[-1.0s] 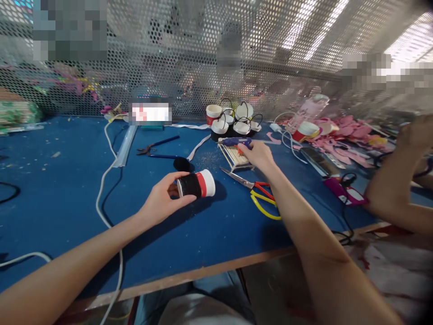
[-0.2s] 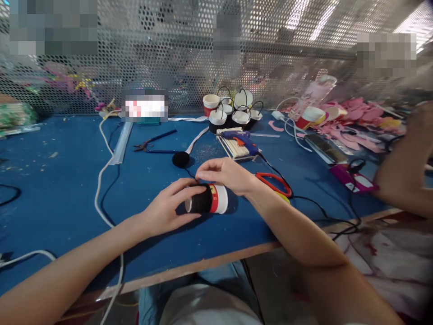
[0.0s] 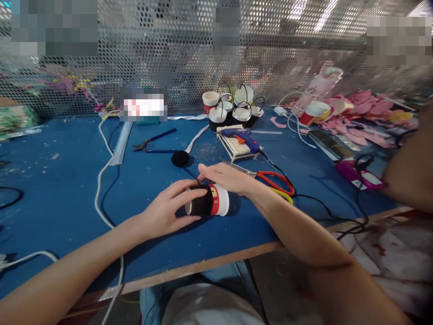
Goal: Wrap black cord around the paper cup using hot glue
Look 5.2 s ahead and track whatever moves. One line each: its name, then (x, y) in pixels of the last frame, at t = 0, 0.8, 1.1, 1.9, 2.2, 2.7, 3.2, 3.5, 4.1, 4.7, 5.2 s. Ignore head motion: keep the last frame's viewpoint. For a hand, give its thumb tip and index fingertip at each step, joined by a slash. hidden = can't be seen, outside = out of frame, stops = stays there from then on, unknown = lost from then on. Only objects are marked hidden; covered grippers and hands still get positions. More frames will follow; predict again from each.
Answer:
red and white paper cup wrapped in black cord: (208, 200) (206, 198) (205, 201) (208, 201) (205, 196) stops
left hand: (197, 214)/(205, 193) (197, 212)/(200, 182) (199, 211)/(199, 186) (199, 216)/(202, 187) (197, 212)/(202, 185) (196, 199)/(196, 186) (197, 210)/(197, 182) (197, 209)/(201, 183) (197, 204)/(196, 181) (194, 207)/(200, 184) (196, 210)/(203, 186)
right hand: (197, 167)/(197, 187) (203, 164)/(210, 170) (207, 157)/(213, 165) (200, 166)/(208, 173) (197, 169)/(207, 176) (195, 171)/(205, 178) (198, 170)/(206, 175) (197, 171)/(205, 175) (195, 172)/(203, 178) stops

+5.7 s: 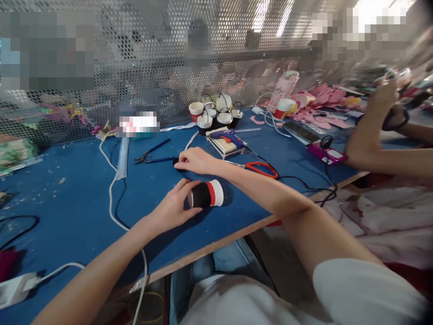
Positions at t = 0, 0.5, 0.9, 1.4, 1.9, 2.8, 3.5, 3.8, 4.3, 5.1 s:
red and white paper cup wrapped in black cord: (206, 194) (199, 185) (201, 186) (193, 181) (193, 179) (189, 175) (188, 177) (189, 177) (192, 181) (194, 180)
blue hot glue gun: (229, 136) (225, 135) (229, 127) (221, 151) (222, 160) (222, 169) (223, 170) (224, 171) (222, 166) (223, 165)
left hand: (199, 207)/(202, 181) (191, 196)/(196, 175) (193, 197)/(196, 175) (187, 191)/(190, 171) (185, 189)/(189, 170) (188, 188)/(184, 167) (188, 185)/(183, 170) (188, 187)/(183, 170) (189, 192)/(189, 171) (188, 191)/(189, 171)
right hand: (176, 165)/(184, 167) (231, 142)/(234, 139) (233, 141)/(236, 130) (214, 164)/(217, 165) (217, 170)/(219, 171) (220, 176)/(219, 177) (226, 175)/(218, 182) (229, 176)/(220, 182) (224, 173)/(219, 179) (224, 170)/(220, 177)

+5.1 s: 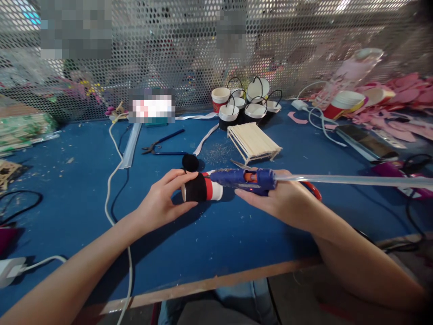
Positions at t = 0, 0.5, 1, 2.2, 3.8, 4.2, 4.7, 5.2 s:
red and white paper cup wrapped in black cord: (202, 188) (198, 185) (197, 184) (201, 186) (210, 201) (212, 211) (210, 208) (212, 210)
blue hot glue gun: (248, 179) (247, 185) (246, 188) (246, 181) (259, 140) stops
left hand: (193, 200)/(198, 175) (196, 196)/(192, 174) (194, 192)/(190, 175) (195, 201)/(196, 174) (197, 216)/(206, 192) (200, 224)/(209, 199) (202, 225)/(205, 192) (201, 228)/(207, 197)
right hand: (247, 187)/(238, 192) (261, 194)/(238, 194) (258, 195)/(235, 197) (246, 189)/(239, 195) unknown

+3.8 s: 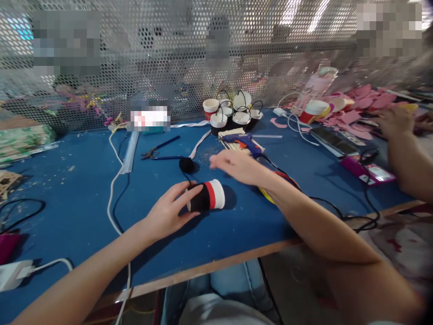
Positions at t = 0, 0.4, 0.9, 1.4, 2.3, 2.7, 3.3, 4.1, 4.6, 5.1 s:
red and white paper cup wrapped in black cord: (206, 196) (208, 204) (206, 201) (208, 203) (205, 202) (205, 202) (204, 205) (201, 198) (198, 193) (191, 186)
blue hot glue gun: (246, 142) (246, 142) (246, 142) (246, 142) (246, 142) (246, 142) (246, 142) (246, 142) (240, 139) (229, 159)
ball of black cord: (187, 165) (187, 165) (187, 166) (186, 165) (187, 166) (187, 168) (187, 169) (173, 164) stops
left hand: (195, 210)/(202, 188) (198, 216)/(204, 193) (200, 217)/(201, 188) (199, 219)/(203, 192) (199, 214)/(198, 191) (197, 216)/(199, 192) (201, 217)/(199, 191) (195, 212)/(197, 187) (189, 203)/(194, 183) (182, 194)/(186, 178)

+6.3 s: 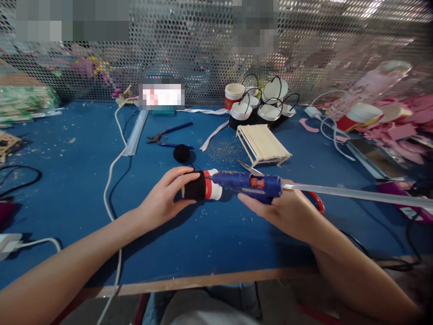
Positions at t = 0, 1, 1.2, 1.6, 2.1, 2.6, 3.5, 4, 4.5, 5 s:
red and white paper cup wrapped in black cord: (202, 185) (200, 182) (201, 184) (201, 185) (201, 186) (203, 188) (201, 185) (202, 189) (206, 194) (199, 184)
blue hot glue gun: (252, 184) (250, 193) (251, 190) (252, 191) (253, 191) (254, 187) (252, 194) (255, 191) (252, 182) (272, 124)
left hand: (193, 197)/(200, 176) (196, 197)/(198, 172) (195, 199)/(198, 173) (196, 199)/(198, 174) (196, 200)/(199, 176) (193, 199)/(200, 181) (197, 200)/(197, 175) (197, 203)/(199, 177) (197, 206)/(203, 183) (195, 199)/(195, 173)
right hand: (246, 197)/(240, 200) (249, 199)/(244, 206) (250, 199)/(245, 204) (250, 200)/(245, 204) (251, 201)/(247, 204) (252, 198)/(244, 199) (249, 201)/(246, 206) (248, 202)/(250, 205) (244, 192)/(245, 193) (265, 135)/(270, 144)

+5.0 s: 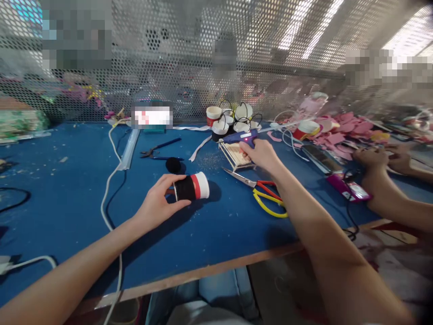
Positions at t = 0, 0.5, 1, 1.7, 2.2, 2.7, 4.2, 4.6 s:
red and white paper cup wrapped in black cord: (191, 188) (195, 193) (198, 200) (200, 200) (202, 205) (201, 203) (203, 210) (205, 216)
blue hot glue gun: (242, 137) (240, 149) stops
left hand: (188, 200)/(187, 178) (190, 205)/(191, 182) (190, 209)/(196, 190) (196, 215)/(193, 187) (197, 219)/(195, 192) (195, 219)/(198, 192) (195, 222)/(201, 199) (197, 230)/(204, 200)
right hand: (240, 145)/(245, 153) (216, 151)/(218, 161) (185, 184)/(183, 186) (199, 172)/(200, 173) (200, 171)/(204, 172) (196, 179)/(201, 181) (194, 182)/(197, 183) (185, 179)/(188, 180)

